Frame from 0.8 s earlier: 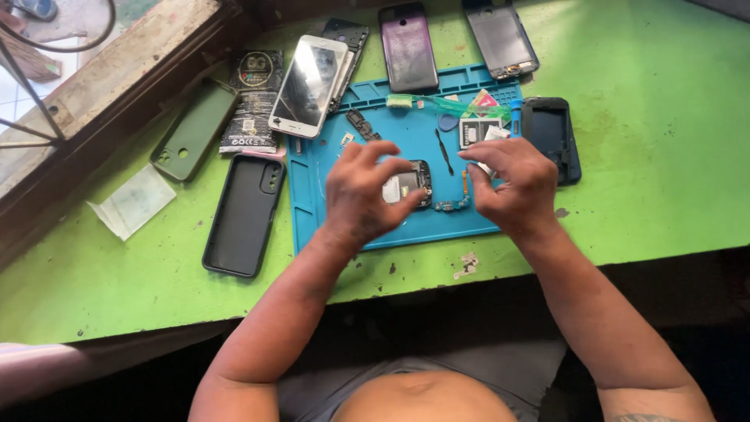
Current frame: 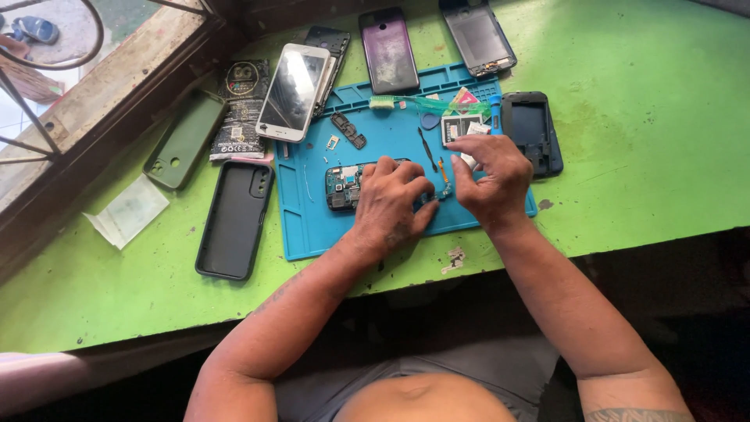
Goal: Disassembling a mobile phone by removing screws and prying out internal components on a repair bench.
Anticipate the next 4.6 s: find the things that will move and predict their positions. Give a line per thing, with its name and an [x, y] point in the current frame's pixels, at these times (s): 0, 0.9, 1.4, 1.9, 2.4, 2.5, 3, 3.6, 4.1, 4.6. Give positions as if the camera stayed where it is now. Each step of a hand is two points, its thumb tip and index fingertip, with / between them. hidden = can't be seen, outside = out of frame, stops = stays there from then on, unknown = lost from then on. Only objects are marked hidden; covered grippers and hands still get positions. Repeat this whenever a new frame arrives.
small blue circuit board with orange flex cable: [445, 190] [449, 191] [425, 157] [403, 143] [409, 148] [414, 154] [422, 166] [416, 165] stops
white glue tube with black nozzle: [470, 155] [471, 151] [469, 153] [468, 137] hidden hidden hidden [479, 130] stops
left hand: [437, 202]/[426, 195] [444, 201]/[435, 195] [423, 176]/[415, 167] [403, 163]/[391, 163] [382, 153]/[371, 153] [364, 143]/[355, 140] [381, 176]/[376, 159] [379, 172]/[373, 165] stops
right hand: [453, 153]/[448, 145] [449, 150]/[450, 139] [465, 143]/[465, 133] [415, 152]/[411, 146] [416, 149]/[416, 156] [425, 155]/[424, 163] [430, 166]/[421, 171] [431, 162]/[420, 171] [428, 164]/[419, 174] [423, 167]/[417, 175]

